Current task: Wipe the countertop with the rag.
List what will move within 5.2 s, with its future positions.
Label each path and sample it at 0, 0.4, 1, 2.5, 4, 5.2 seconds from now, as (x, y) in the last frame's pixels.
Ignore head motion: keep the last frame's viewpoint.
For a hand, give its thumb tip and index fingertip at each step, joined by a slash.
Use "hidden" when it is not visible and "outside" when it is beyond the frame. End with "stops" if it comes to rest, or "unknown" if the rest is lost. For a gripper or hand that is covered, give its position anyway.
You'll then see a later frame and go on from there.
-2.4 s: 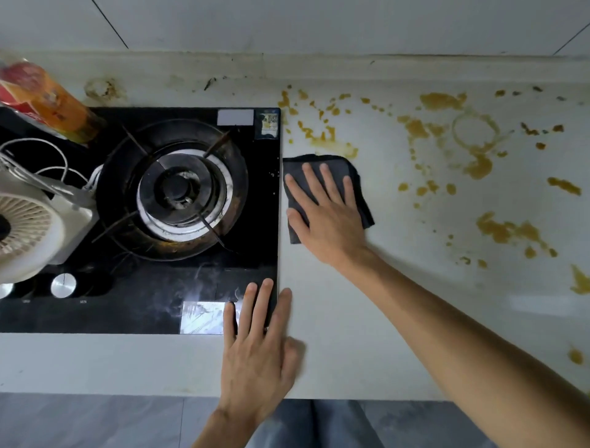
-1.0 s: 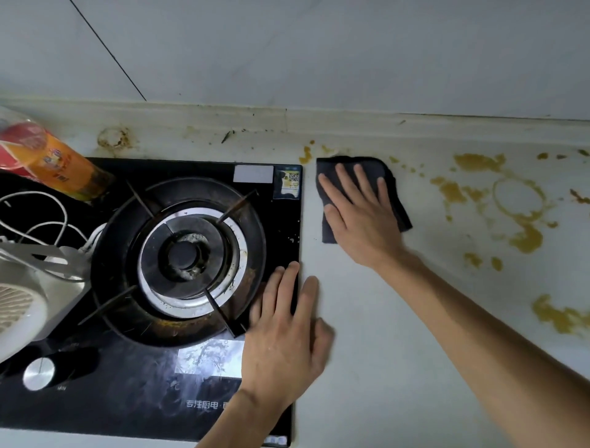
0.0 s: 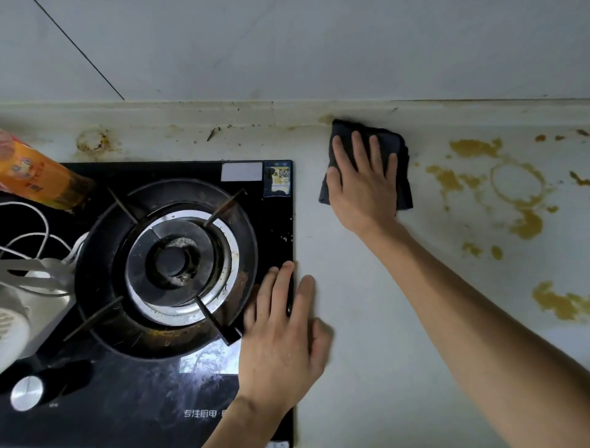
dark gray cleaning rag: (367, 165) (327, 149) (388, 174) (501, 344) (568, 239) (539, 227)
left hand: (311, 327)/(302, 283) (311, 327)/(303, 282) (310, 325)/(302, 284) (310, 325)/(301, 285) (433, 293)/(421, 253) (434, 290)/(422, 250)
right hand: (337, 168)/(341, 139) (303, 153)/(291, 133) (352, 181)/(358, 147) (453, 337)/(465, 294) (526, 229)/(545, 197) (545, 171)/(561, 180)

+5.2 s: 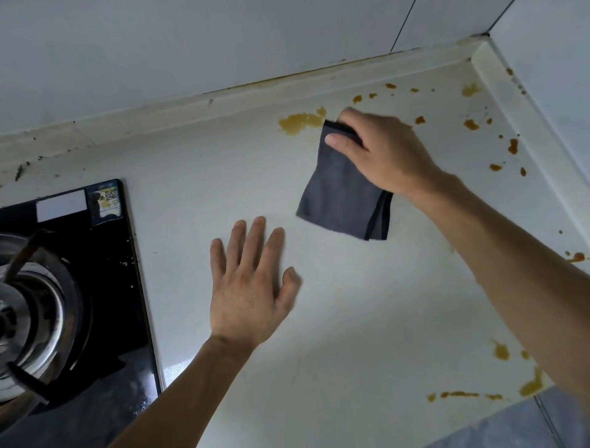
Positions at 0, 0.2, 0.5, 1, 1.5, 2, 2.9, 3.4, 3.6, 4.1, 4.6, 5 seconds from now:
dark gray cleaning rag: (346, 185) (353, 119) (336, 191) (291, 151) (305, 136) (355, 164) (434, 184) (449, 265) (426, 362) (438, 356) (489, 314) (514, 280)
left hand: (286, 266)/(271, 231) (286, 267)/(271, 232) (286, 267)/(271, 232) (285, 267)/(271, 233) (285, 267)/(271, 233) (286, 266)/(272, 231) (286, 271)/(274, 234) (288, 272)/(276, 239) (291, 275)/(276, 239) (288, 274)/(275, 242) (381, 294)/(373, 260) (398, 241)/(388, 224)
right hand: (329, 135)/(351, 139) (338, 118)/(353, 107) (313, 229)/(328, 208) (266, 170)/(264, 135) (276, 153)/(277, 119) (323, 177)/(332, 140) (397, 182)/(418, 153) (412, 263)/(434, 231) (388, 374)/(398, 328) (404, 366)/(415, 321) (453, 316)/(467, 277) (481, 288)/(485, 249)

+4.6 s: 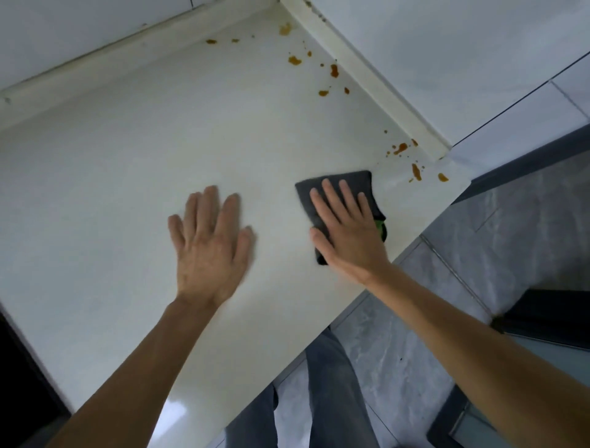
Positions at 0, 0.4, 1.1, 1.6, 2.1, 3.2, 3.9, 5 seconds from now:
dark gray cleaning rag: (341, 214) (355, 181) (260, 72) (260, 52) (283, 34) (298, 49) (329, 128) (337, 98)
left hand: (244, 230)/(232, 204) (252, 181)/(239, 169) (253, 171)/(230, 149) (252, 170)/(230, 149) (253, 169)/(229, 148) (252, 171)/(230, 147) (257, 166)/(234, 144) (256, 167)/(234, 144)
right hand: (316, 226)/(319, 191) (335, 197)/(329, 165) (233, 80)/(232, 52) (235, 59)/(234, 31) (262, 44)/(261, 18) (274, 57)/(275, 31) (311, 144)/(305, 113) (318, 109)/(313, 80)

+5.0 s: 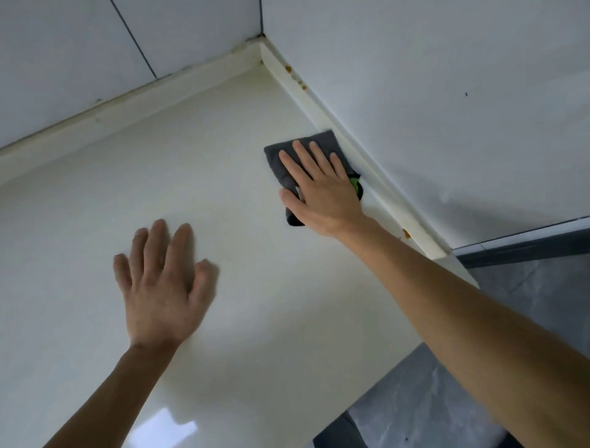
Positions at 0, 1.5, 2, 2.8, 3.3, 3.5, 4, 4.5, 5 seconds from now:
dark gray cleaning rag: (313, 176) (315, 204) (282, 181) (312, 207) (268, 228) (280, 219) (290, 140) (357, 224) (382, 293)
left hand: (201, 263)/(182, 231) (200, 264)/(180, 234) (198, 264)/(180, 237) (197, 264)/(180, 236) (197, 263)/(179, 236) (196, 264)/(179, 236) (198, 263)/(181, 234) (200, 266)/(181, 238) (303, 306)/(289, 274)
right hand: (288, 189)/(287, 154) (322, 174)/(343, 176) (250, 121)/(266, 160) (345, 157)/(357, 162) (249, 212)/(245, 193) (256, 239)/(253, 200) (262, 148)/(271, 116) (327, 231)/(340, 194) (357, 303)/(359, 259)

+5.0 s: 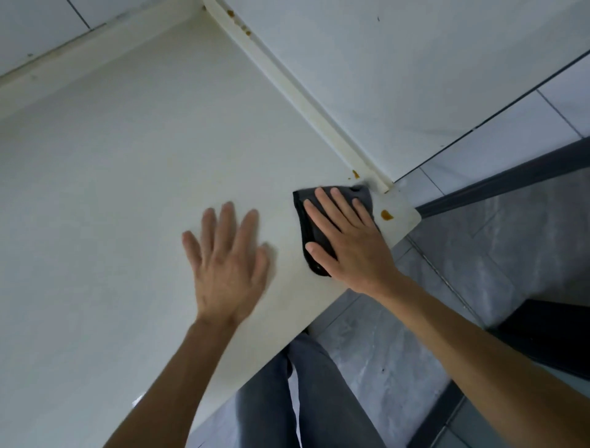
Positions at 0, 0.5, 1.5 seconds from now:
dark gray cleaning rag: (334, 228) (354, 226) (336, 193)
right hand: (312, 239)/(313, 200) (336, 240)/(335, 201) (311, 204)/(309, 169)

